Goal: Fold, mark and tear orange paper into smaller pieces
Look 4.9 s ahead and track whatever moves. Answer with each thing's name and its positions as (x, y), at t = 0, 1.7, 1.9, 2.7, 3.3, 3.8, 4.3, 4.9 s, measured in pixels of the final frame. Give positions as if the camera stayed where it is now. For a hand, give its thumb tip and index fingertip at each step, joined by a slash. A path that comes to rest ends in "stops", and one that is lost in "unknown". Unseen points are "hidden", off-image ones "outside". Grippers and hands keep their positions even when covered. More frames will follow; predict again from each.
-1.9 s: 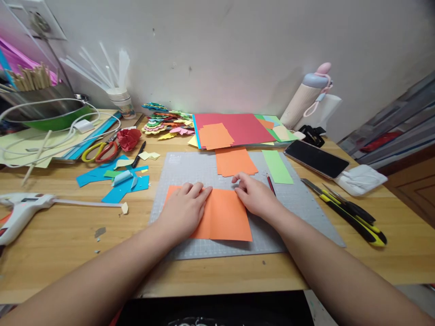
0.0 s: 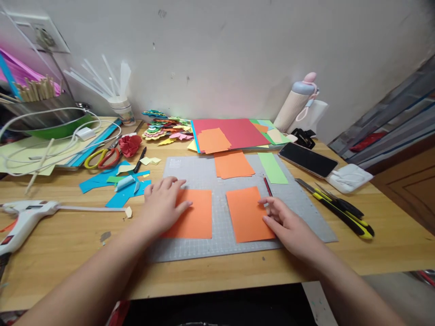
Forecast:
red pencil: (268, 187) (268, 187) (268, 187) (268, 187) (268, 187) (267, 180) (267, 175) (276, 155)
stack of orange paper squares: (233, 166) (234, 162) (234, 161) (231, 163) (244, 166) (236, 161) (243, 161) (243, 161)
left hand: (189, 202)/(185, 184) (223, 177)/(225, 169) (223, 177)/(224, 169) (219, 170)/(218, 152) (205, 163)/(205, 148) (217, 144)/(215, 145) (219, 146)/(215, 140) (224, 143)/(219, 138)
right hand: (264, 214)/(258, 204) (249, 145)/(247, 149) unknown

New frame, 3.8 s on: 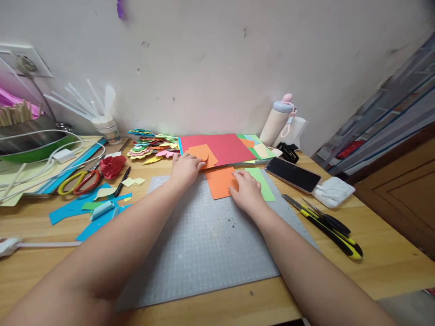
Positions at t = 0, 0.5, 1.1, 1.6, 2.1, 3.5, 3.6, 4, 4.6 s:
red pencil: (255, 202) (253, 196) (259, 178) (251, 192) (238, 214) (225, 206) (223, 207) (225, 208) (213, 229)
stack of small orange rectangles: (203, 156) (204, 155) (205, 153) (214, 146) (195, 202) (195, 194) (198, 197) (199, 202) (187, 219)
left hand: (204, 164)/(202, 164) (206, 164)/(203, 159) (212, 161)/(207, 156) (213, 155)/(213, 155) (183, 213)/(162, 182) (167, 200)/(167, 201) (176, 207)/(174, 207) (175, 207)/(180, 207) (174, 216)/(166, 194)
right hand: (232, 187)/(232, 174) (252, 204)/(251, 198) (258, 173)/(256, 168) (262, 165)/(262, 166) (213, 207)/(223, 202) (213, 200)/(215, 193) (211, 202)/(214, 194) (215, 197)/(214, 195) (200, 218)/(198, 211)

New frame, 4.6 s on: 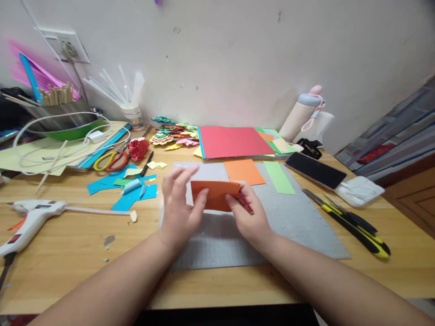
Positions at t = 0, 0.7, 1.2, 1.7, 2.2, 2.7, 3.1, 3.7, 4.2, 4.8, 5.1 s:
red pencil: (245, 203) (242, 195) (243, 191) (228, 196) (214, 200) (200, 204) (213, 221) (221, 218) (218, 216) (215, 214) (216, 220)
stack of small orange rectangles: (215, 195) (220, 188) (216, 189) (212, 192) (204, 186) stops
orange paper rectangle: hidden hidden hidden (181, 164) (189, 233) (179, 235) (185, 228) (188, 237) (170, 254) (186, 239) (186, 242)
left hand: (203, 191)/(200, 169) (212, 192)/(206, 186) (205, 186)/(206, 194) (178, 176)/(176, 177) (157, 265)/(172, 251) (155, 279)/(164, 259) (162, 275)/(174, 254) (159, 279)/(169, 262) (159, 245)/(163, 215) (151, 280)/(158, 262) (153, 278)/(162, 262)
right hand: (228, 195)/(226, 188) (225, 192)/(226, 181) (230, 184)/(224, 182) (214, 169)/(213, 166) (199, 210)/(206, 204) (190, 210)/(194, 207) (197, 227)/(212, 224) (207, 221)/(216, 223) unknown

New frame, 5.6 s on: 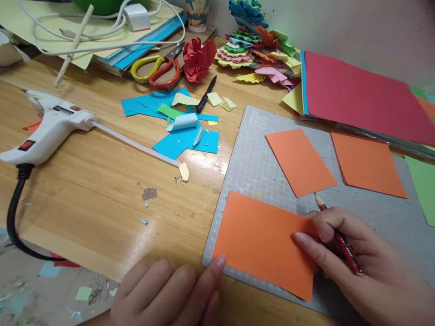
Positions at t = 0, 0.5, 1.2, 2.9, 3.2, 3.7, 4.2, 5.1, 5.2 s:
red pencil: (341, 237) (337, 235) (334, 231) (386, 265) (271, 271) (274, 256) (311, 229) (264, 198) (263, 198)
orange paper rectangle: (266, 243) (264, 244) (264, 241) (261, 241) (256, 236) (254, 240) (275, 254) (257, 244) (256, 243)
left hand: (208, 281)/(219, 259) (205, 281)/(216, 258) (205, 279)/(217, 257) (206, 278)/(219, 259) (209, 276)/(221, 260) (213, 274)/(221, 266) (235, 251)/(237, 247) (228, 249)/(235, 243) (228, 251)/(235, 244)
right hand: (300, 234)/(324, 249) (297, 233)/(318, 243) (295, 230)/(314, 240) (318, 277)/(292, 260) (256, 268)/(238, 272) (267, 256)/(267, 276) (288, 224)/(258, 219) (237, 200)/(241, 203) (235, 200)/(239, 203)

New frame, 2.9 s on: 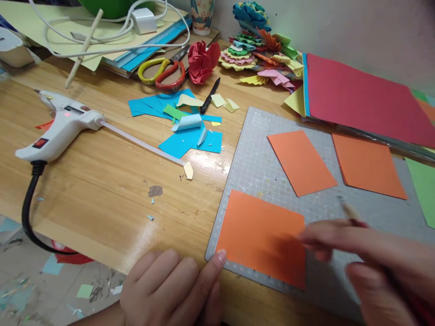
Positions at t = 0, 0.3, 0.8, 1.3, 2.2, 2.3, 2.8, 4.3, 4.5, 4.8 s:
red pencil: (381, 258) (272, 266) (275, 252) (310, 225) (266, 196) (264, 196) (261, 196) (377, 291) (341, 313) (336, 319)
orange paper rectangle: (262, 237) (257, 233) (255, 237) (276, 249) (258, 240) (258, 239) (258, 241) (285, 243) (283, 237) (284, 238)
left hand: (210, 272)/(222, 255) (212, 271)/(224, 256) (216, 268)/(224, 262) (237, 247)/(239, 244) (231, 244)/(237, 240) (230, 246)/(237, 240) (230, 242)/(237, 239) (273, 253)/(249, 229) (276, 250)/(246, 225) (277, 254)/(246, 223)
right hand: (317, 271)/(293, 254) (257, 264)/(240, 267) (268, 253)/(268, 271) (288, 220)/(259, 216) (239, 198)/(243, 200) (238, 198)/(242, 201) (237, 196)/(241, 201) (339, 273)/(334, 279) (304, 300)/(319, 319) (297, 293)/(301, 307)

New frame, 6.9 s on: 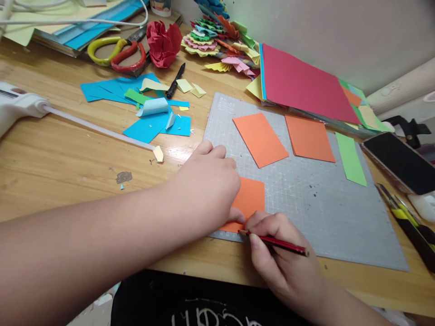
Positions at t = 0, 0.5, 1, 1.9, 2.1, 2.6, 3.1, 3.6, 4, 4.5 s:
red pencil: (275, 242) (327, 228) (275, 178) outside outside (303, 115) (315, 155) (316, 154) (334, 158) (324, 168)
stack of small orange rectangles: (261, 139) (261, 139) (261, 139) (264, 140) (266, 138) (252, 167) (272, 167) (288, 176) (269, 148) (269, 148)
orange paper rectangle: (246, 201) (244, 206) (247, 206) (356, 160) (363, 139) (269, 105) (278, 98) stops
orange paper rectangle: hidden hidden hidden hidden hidden hidden hidden (255, 134) (268, 167) (271, 221)
left hand: (243, 217)/(218, 195) (244, 218)/(218, 196) (234, 224)/(217, 199) (265, 144)/(249, 114) (261, 140)/(245, 123) (238, 164)/(223, 170) (248, 154)/(231, 158) (228, 122)/(220, 137) (241, 149)/(227, 168) (200, 258)/(268, 252)
right hand: (252, 237)/(256, 245) (293, 212)/(283, 208) (249, 196)/(264, 183) (393, 162)/(434, 159) (394, 146)/outside (284, 123)/(297, 105) (283, 162)/(297, 158) (291, 153)/(301, 154) (293, 165)/(315, 165) (300, 160)/(309, 171)

